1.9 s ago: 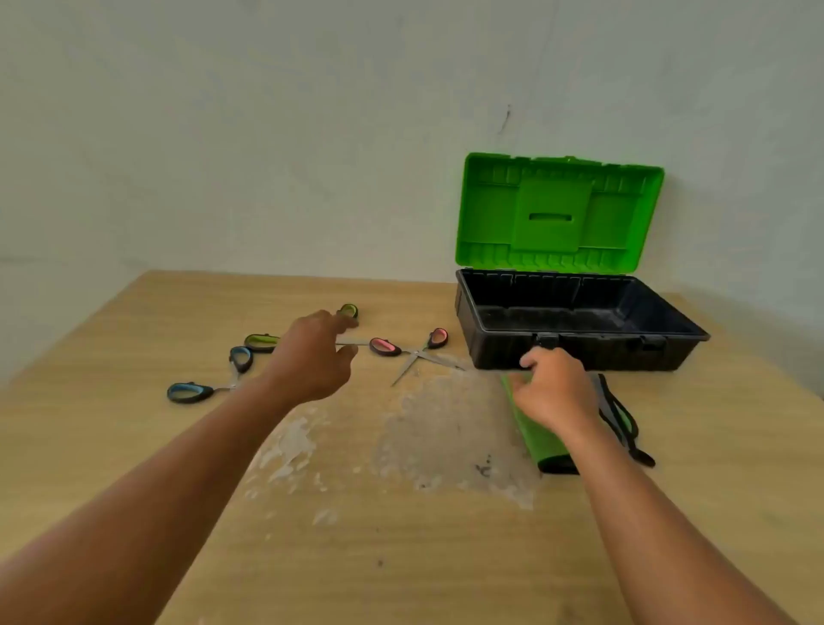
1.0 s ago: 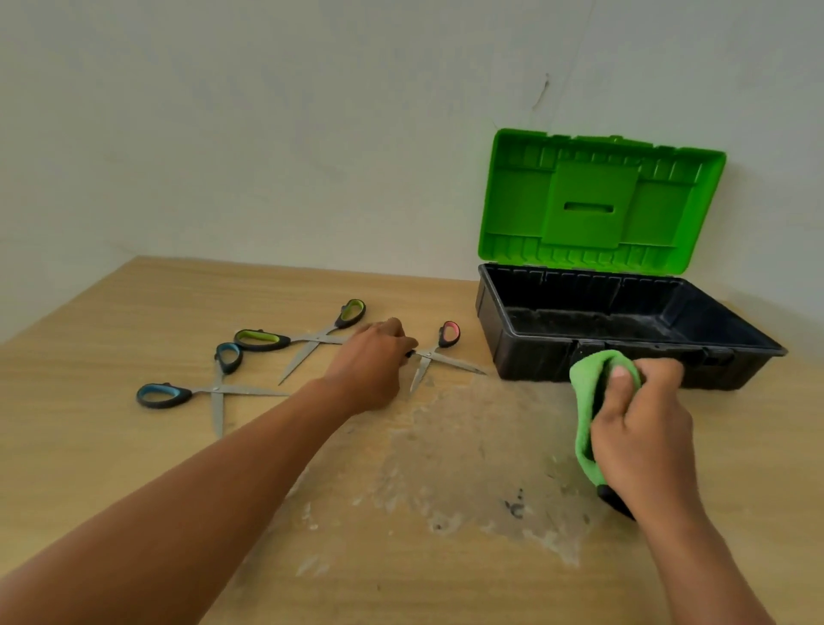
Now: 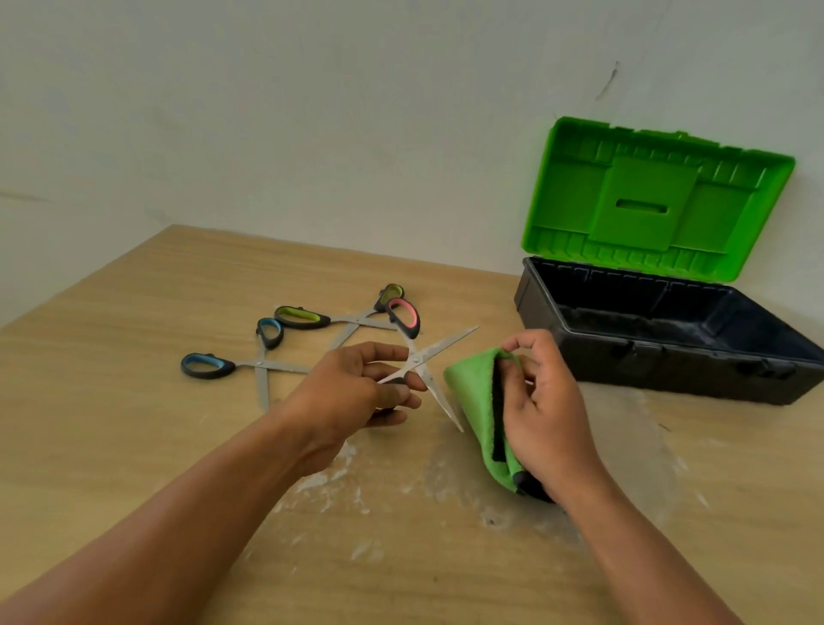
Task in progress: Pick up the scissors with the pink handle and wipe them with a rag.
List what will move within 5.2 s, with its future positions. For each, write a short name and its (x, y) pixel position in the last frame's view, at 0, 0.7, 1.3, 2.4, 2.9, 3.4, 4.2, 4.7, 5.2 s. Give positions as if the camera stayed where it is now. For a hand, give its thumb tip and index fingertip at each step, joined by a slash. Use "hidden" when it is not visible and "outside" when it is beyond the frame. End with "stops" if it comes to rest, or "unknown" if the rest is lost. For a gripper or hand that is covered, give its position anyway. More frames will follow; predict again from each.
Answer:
pink-handled scissors: (417, 360) (434, 381) (424, 381) (416, 372) (422, 384) (426, 386) (428, 388) (425, 385) (416, 391)
green rag with dark edging: (491, 412) (474, 448) (455, 435) (485, 438) (464, 437) (463, 437) (473, 446) (466, 442) (443, 443)
left hand: (405, 394)/(412, 361) (426, 385)/(429, 388) (418, 385)/(423, 388) (409, 375)/(414, 374) (414, 387)/(422, 387) (415, 386)/(423, 382) (420, 386)/(428, 387) (415, 383)/(422, 380) (410, 389)/(415, 388)
right hand: (504, 355)/(496, 352) (454, 406)/(456, 389) (453, 414)/(432, 385) (461, 421)/(456, 388) (447, 407)/(432, 390) (442, 406)/(430, 389) (453, 413)/(439, 392) (448, 412)/(438, 389) (439, 421)/(427, 409)

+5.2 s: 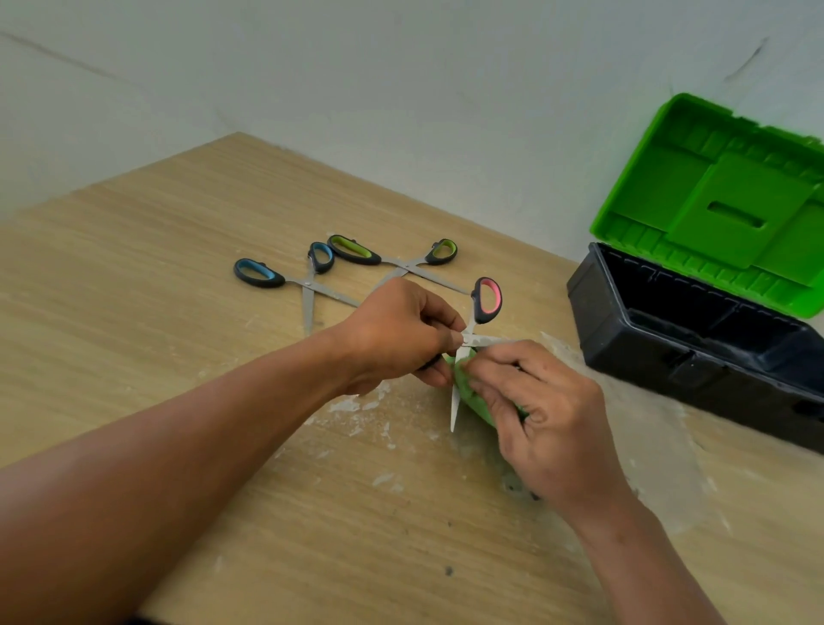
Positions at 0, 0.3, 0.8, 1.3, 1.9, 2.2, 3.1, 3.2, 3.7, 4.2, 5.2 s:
pink-handled scissors: (467, 340) (467, 333) (463, 330) (474, 328) (481, 333) (477, 343) (455, 320) (457, 318) (499, 328) (508, 334) (492, 339)
green rag with dark edging: (480, 398) (483, 404) (470, 414) (496, 411) (499, 408) (491, 416) (455, 392) (454, 393) (540, 400) (531, 395) (570, 382)
left hand: (455, 340)/(463, 339) (453, 334)/(461, 332) (449, 329)/(455, 327) (463, 331)/(470, 331) (470, 335)/(474, 334) (461, 337)/(470, 339) (438, 315)/(447, 317) (438, 312)/(448, 314) (488, 328)/(494, 334) (495, 355)/(509, 343) (483, 345)/(492, 336)
right hand: (480, 377)/(471, 362) (479, 382)/(468, 368) (469, 399)/(453, 388) (488, 370)/(483, 348) (497, 361)/(492, 338) (477, 370)/(468, 358) (461, 417)/(441, 405) (458, 417)/(441, 409) (552, 350)/(560, 333) (517, 358)/(521, 331) (605, 354)/(612, 330)

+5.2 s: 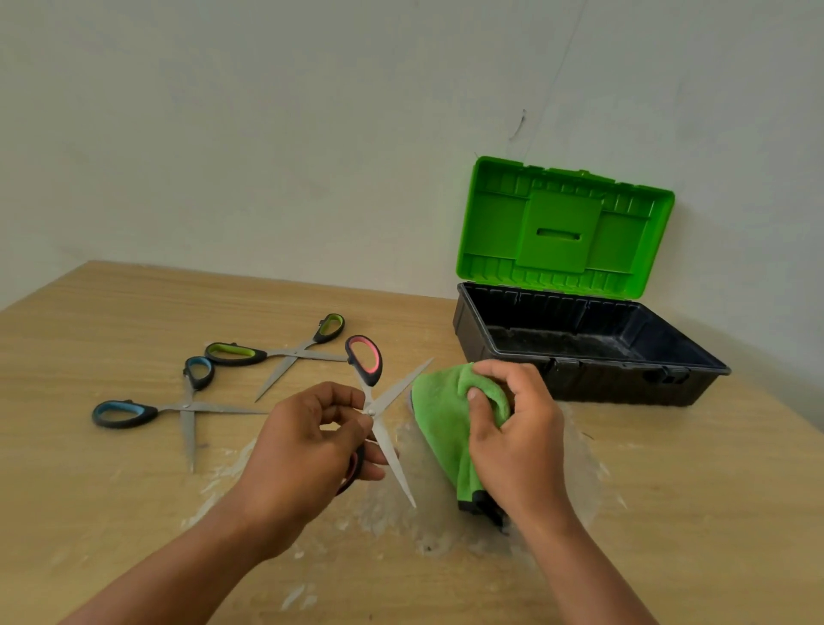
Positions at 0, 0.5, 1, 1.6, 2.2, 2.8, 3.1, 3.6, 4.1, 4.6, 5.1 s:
pink-handled scissors: (372, 411) (368, 408) (380, 417) (382, 422) (386, 420) (370, 418) (374, 417) stops
green rag with dark edging: (455, 425) (427, 432) (424, 430) (429, 425) (451, 416) (410, 430) (414, 424) (411, 418) (405, 411) (427, 401) (419, 405)
left hand: (365, 420)/(371, 408) (360, 415)/(365, 407) (372, 426)/(378, 415) (378, 431)/(385, 414) (378, 425)/(382, 413) (367, 426)/(368, 418) (369, 427)/(368, 418) (366, 422)/(368, 413) stops
right hand: (477, 390)/(474, 369) (412, 414)/(420, 377) (415, 408)/(419, 382) (410, 412)/(415, 386) (461, 386)/(465, 365) (399, 416)/(399, 392) (413, 400)/(414, 380) (414, 401)/(412, 380) (411, 407)/(410, 379) (428, 401)/(427, 375) (419, 409)/(419, 381)

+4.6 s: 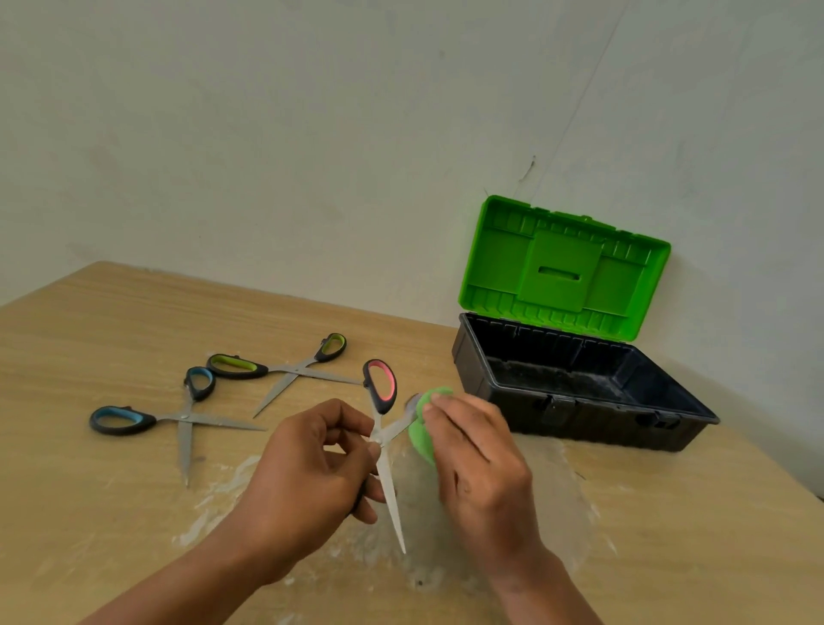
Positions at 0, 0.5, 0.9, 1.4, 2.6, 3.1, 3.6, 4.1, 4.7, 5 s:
pink-handled scissors: (380, 438) (376, 437) (379, 432) (376, 434) (358, 417) (330, 398) (334, 391) (341, 391) (359, 407) (363, 417)
green rag with dark edging: (427, 430) (419, 434) (400, 459) (404, 450) (372, 471) (365, 470) (425, 462) (454, 445) (449, 445) (439, 447)
left hand: (372, 443)/(372, 436) (369, 444)/(377, 434) (373, 452)/(385, 433) (365, 445)/(373, 435) (349, 424)/(353, 415) (322, 405)/(324, 397) (332, 402)/(329, 388) (334, 392)/(340, 390) (334, 409)/(360, 396) (355, 425)/(363, 412)
right hand: (429, 431)/(429, 404) (418, 438)/(421, 409) (401, 438)/(402, 412) (398, 450)/(401, 419) (375, 462)/(361, 447) (369, 511)/(345, 503) (441, 438)/(442, 405) (480, 413)/(484, 391) (472, 416)/(477, 392) (459, 425)/(463, 396)

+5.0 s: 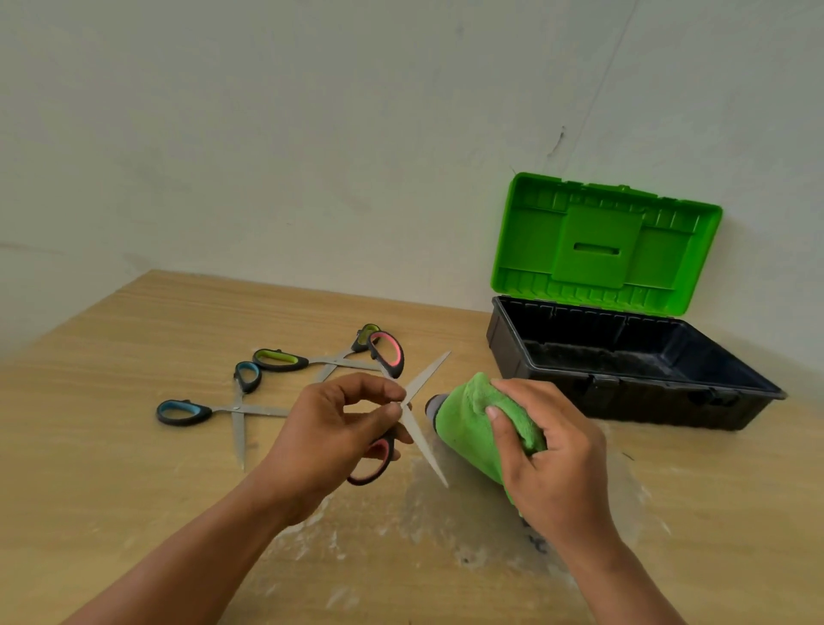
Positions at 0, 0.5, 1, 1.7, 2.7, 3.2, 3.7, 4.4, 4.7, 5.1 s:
pink-handled scissors: (403, 402) (411, 416) (411, 422) (409, 413) (413, 419) (408, 416) stops
green rag with dark edging: (479, 429) (442, 434) (439, 441) (443, 436) (440, 444) (441, 436) (445, 426) (435, 418) (444, 420) (433, 418)
left hand: (396, 410)/(402, 398) (421, 419)/(422, 404) (409, 427)/(418, 406) (402, 416)/(404, 401) (415, 426)/(425, 408) (406, 422)/(402, 405) (410, 425)/(410, 414) (409, 422)/(419, 418) stops
right hand: (498, 407)/(501, 378) (441, 419)/(437, 391) (439, 421)/(435, 398) (450, 416)/(442, 393) (434, 436)/(430, 402) (441, 427)/(435, 397) (442, 428)/(439, 391) (444, 431)/(433, 396) (450, 422)/(440, 384) (444, 424)/(431, 390)

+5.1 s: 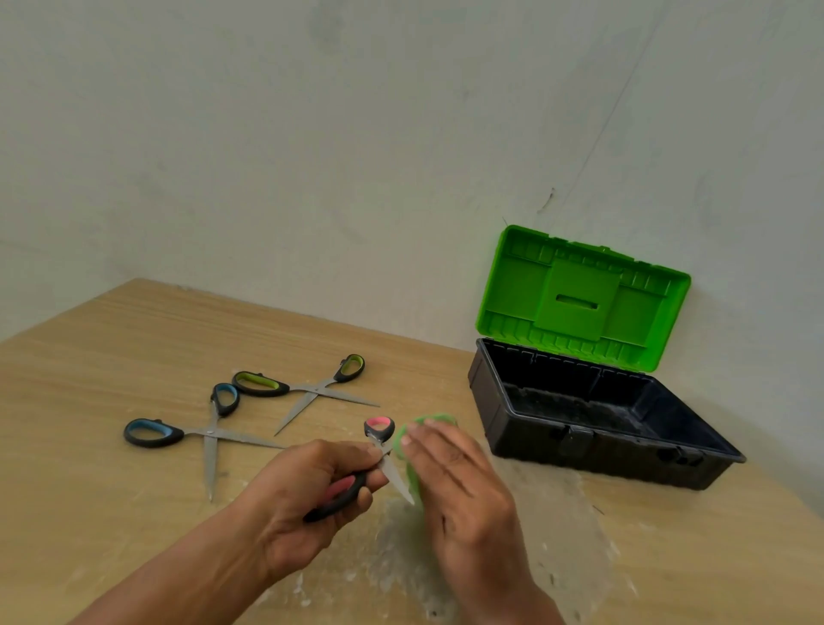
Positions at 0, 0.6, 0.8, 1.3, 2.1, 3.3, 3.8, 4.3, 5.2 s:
pink-handled scissors: (384, 455) (388, 449) (383, 444) (372, 444) (363, 445) (368, 446) (367, 452) (364, 450) (372, 448)
green rag with dark edging: (412, 459) (439, 468) (467, 468) (392, 492) (372, 505) (338, 548) (344, 546) (327, 558) (359, 530)
left hand: (386, 460)/(393, 459) (381, 452)/(381, 433) (376, 446)/(381, 427) (360, 444)/(369, 428) (354, 449)/(361, 442) (358, 454)/(371, 445) (358, 458)/(367, 452) (354, 458)/(364, 449) (362, 441)/(371, 430)
right hand: (422, 466)/(412, 430) (449, 443)/(446, 417) (484, 445)/(479, 417) (392, 508)/(368, 488) (379, 489)/(359, 471) (349, 546)/(333, 506) (353, 537)/(337, 506) (341, 558)/(322, 527) (372, 493)/(360, 467)

